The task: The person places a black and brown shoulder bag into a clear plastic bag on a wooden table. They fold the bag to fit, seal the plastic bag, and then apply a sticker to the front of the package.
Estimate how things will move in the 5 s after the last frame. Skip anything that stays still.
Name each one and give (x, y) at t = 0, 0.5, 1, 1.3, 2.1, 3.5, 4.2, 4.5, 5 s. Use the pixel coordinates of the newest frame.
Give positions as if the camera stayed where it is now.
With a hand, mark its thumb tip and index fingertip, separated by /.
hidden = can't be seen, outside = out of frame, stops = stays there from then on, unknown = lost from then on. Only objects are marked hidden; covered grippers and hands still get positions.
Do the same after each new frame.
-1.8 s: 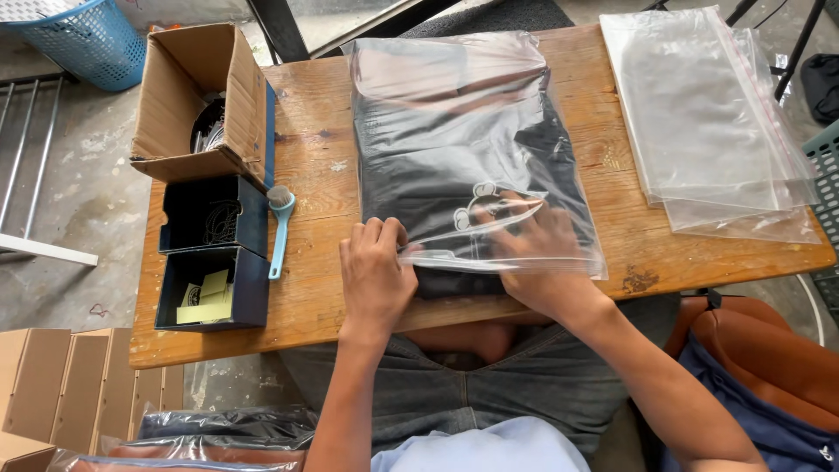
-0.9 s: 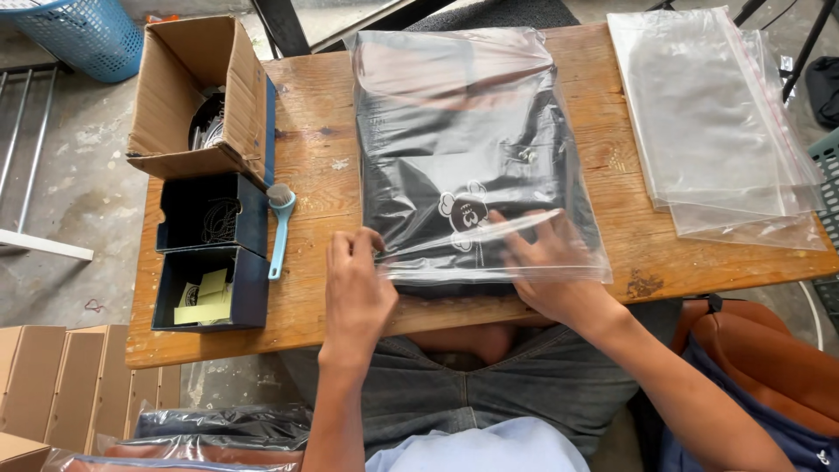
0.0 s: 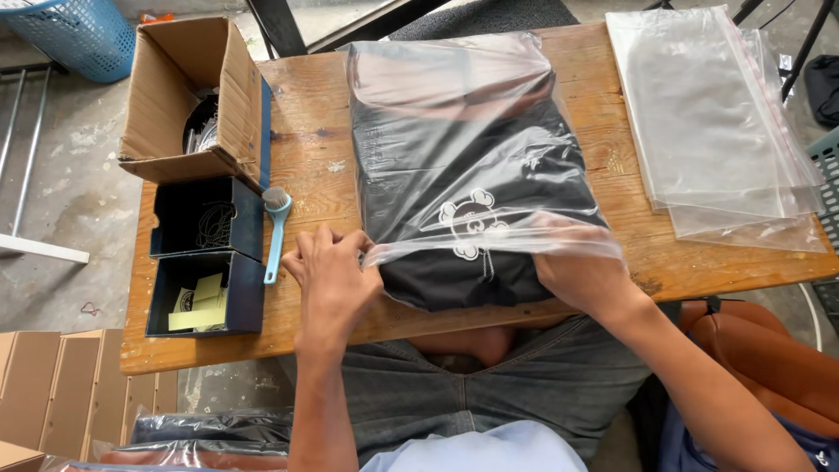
clear plastic bag with bear print: (472, 152) (463, 164) stops
small square logo sticker: hidden hidden hidden hidden hidden (531, 317) (471, 186) (470, 169) (470, 169)
left hand: (372, 265)/(371, 260) (376, 273)/(383, 279) (385, 279)/(383, 292) (366, 328)/(357, 319) (231, 350)/(177, 341) (442, 255)/(454, 245) (434, 273)/(443, 247) (409, 271)/(410, 252) (410, 258)/(412, 252)
right hand: (527, 234)/(538, 246) (525, 258)/(518, 254) (507, 284)/(453, 252) (509, 340)/(468, 286) (206, 283)/(220, 293) (530, 324)/(518, 317) (446, 222)/(462, 177) (457, 251)/(488, 218) (464, 308)/(456, 268)

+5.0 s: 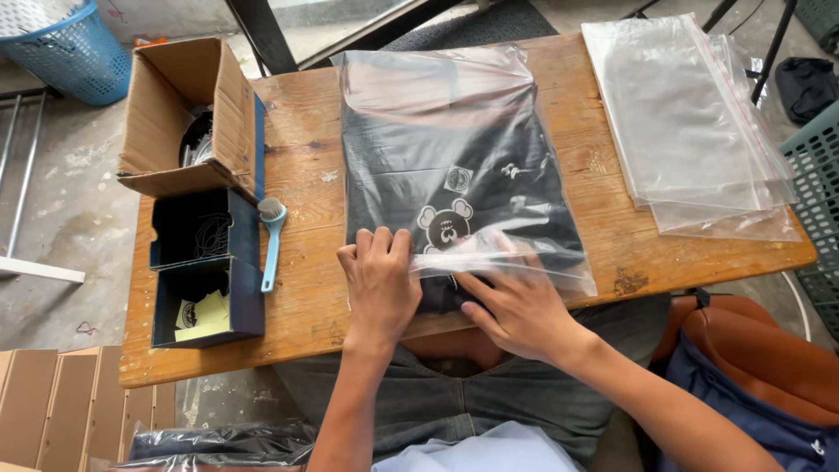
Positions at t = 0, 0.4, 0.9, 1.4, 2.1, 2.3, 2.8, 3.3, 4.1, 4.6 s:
black and brown shoulder bag: (454, 177) (455, 174) (458, 171) (452, 167) (447, 160) (447, 157) (451, 162) (451, 156) stops
clear plastic bag with bear print: (456, 170) (458, 168) (460, 170) (453, 164) (446, 155) (448, 157) stops
left hand: (406, 262)/(408, 256) (438, 308)/(419, 273) (427, 294)/(425, 283) (402, 267)/(411, 272) (404, 265)/(408, 262) (404, 260)/(407, 268) (406, 260)/(413, 270) (400, 261)/(408, 277) (414, 267)/(417, 282) (413, 266)/(416, 284)
right hand: (459, 307)/(450, 268) (447, 287)/(460, 244) (483, 302)/(489, 254) (528, 270)/(561, 224) (525, 244)/(540, 220) (538, 232)/(559, 240) (553, 243)/(548, 251) (537, 257)/(530, 258) (594, 265)/(590, 262) (608, 259)/(600, 258)

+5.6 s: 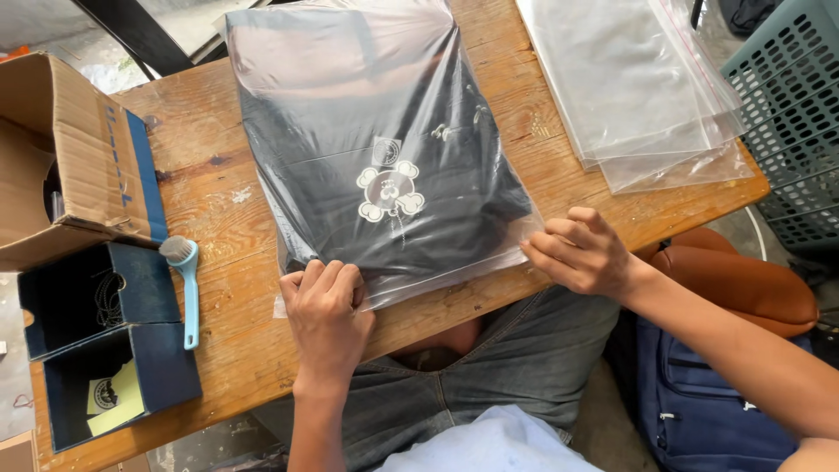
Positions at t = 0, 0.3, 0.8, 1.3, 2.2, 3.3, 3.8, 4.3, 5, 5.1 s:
black and brown shoulder bag: (374, 147) (371, 149) (367, 150) (369, 147) (382, 138) (415, 120) (396, 162) (397, 159) stops
clear plastic bag with bear print: (378, 155) (375, 156) (372, 156) (373, 154) (385, 141) (413, 123) (398, 164) stops
left hand: (350, 287)/(355, 307) (350, 285)/(356, 305) (350, 283)/(357, 301) (408, 301)/(409, 277) (384, 238)/(391, 214) (382, 197)/(394, 185) (391, 288)/(413, 244) (422, 282)/(419, 243) (410, 287)/(419, 237) (408, 284)/(418, 237)
right hand: (533, 253)/(532, 249) (521, 252)/(516, 251) (503, 246)/(504, 249) (505, 239)/(501, 245) (489, 235)/(490, 242) (475, 255)/(472, 257) (552, 250)/(539, 265) (538, 250)/(530, 260) (521, 250)/(512, 258) (514, 254)/(508, 258)

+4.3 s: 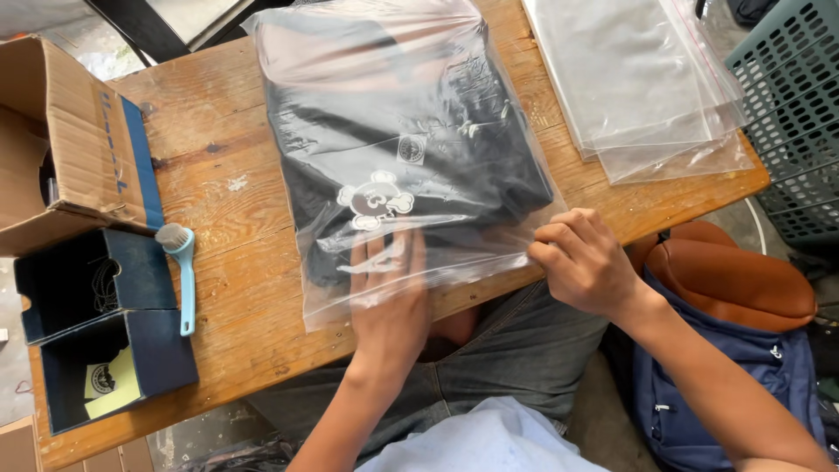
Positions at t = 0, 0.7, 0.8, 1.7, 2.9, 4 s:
left hand: (420, 272)/(417, 232) (408, 276)/(417, 226) (406, 273)/(416, 226) (408, 278)/(416, 229) stops
right hand: (537, 240)/(528, 250) (520, 240)/(510, 247) (513, 243)/(506, 247) (489, 248)/(481, 255) (476, 248)/(460, 258) (446, 252)/(429, 259)

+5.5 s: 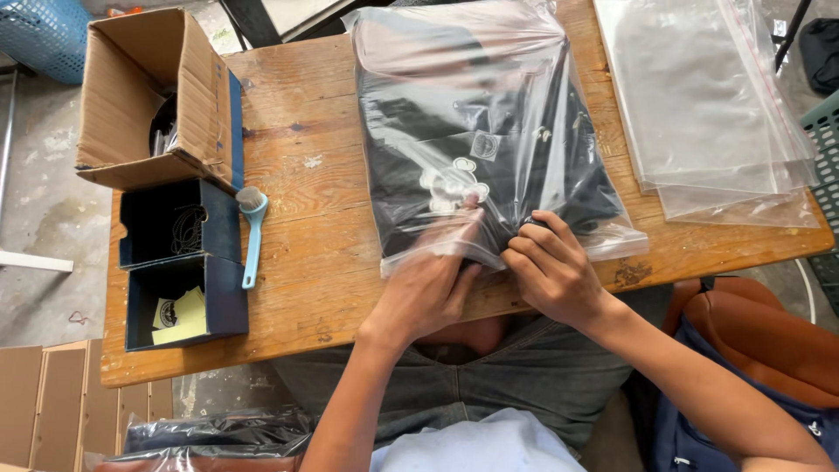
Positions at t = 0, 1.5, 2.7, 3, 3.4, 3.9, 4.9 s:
black and brown shoulder bag: (480, 134) (487, 134) (487, 136) (487, 136) (487, 136) (485, 138) (498, 128)
clear plastic bag with bear print: (482, 138) (489, 138) (492, 141) (492, 142) (487, 145) (488, 145) (499, 133)
left hand: (479, 267)/(482, 211) (494, 279)/(492, 202) (482, 309)/(472, 284) (467, 319)/(466, 297) (491, 287)/(488, 259) (470, 308)/(479, 270) (472, 265)/(478, 236)
right hand: (514, 250)/(505, 257) (516, 254)/(510, 255) (542, 244)/(519, 249) (545, 243)/(522, 251) (530, 246)/(515, 254) (530, 248)/(514, 254) (527, 244)/(506, 255)

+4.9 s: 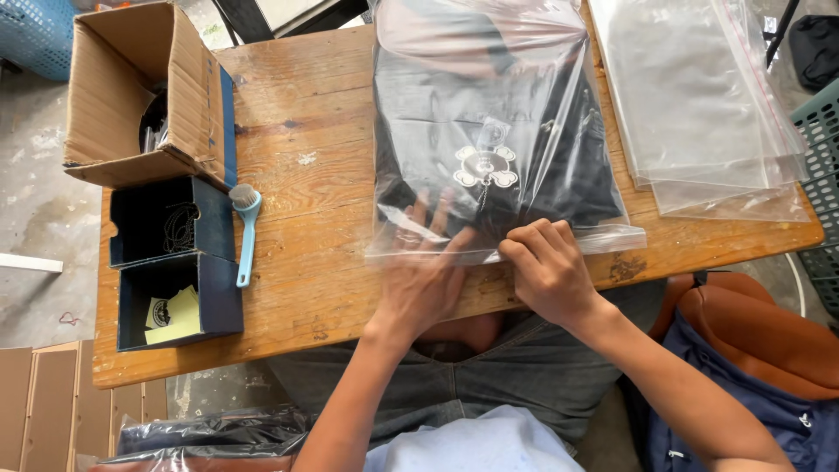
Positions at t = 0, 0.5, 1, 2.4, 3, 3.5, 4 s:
left hand: (466, 261)/(472, 232) (493, 253)/(482, 192) (488, 264)/(485, 201) (439, 267)/(471, 199) (444, 264)/(471, 201) (451, 270)/(472, 209) (485, 302)/(480, 290)
right hand: (522, 240)/(501, 251) (519, 245)/(495, 256) (519, 244)/(503, 252) (503, 246)/(494, 253) (493, 247)/(481, 253) (492, 242)/(473, 242) (501, 244)/(487, 251)

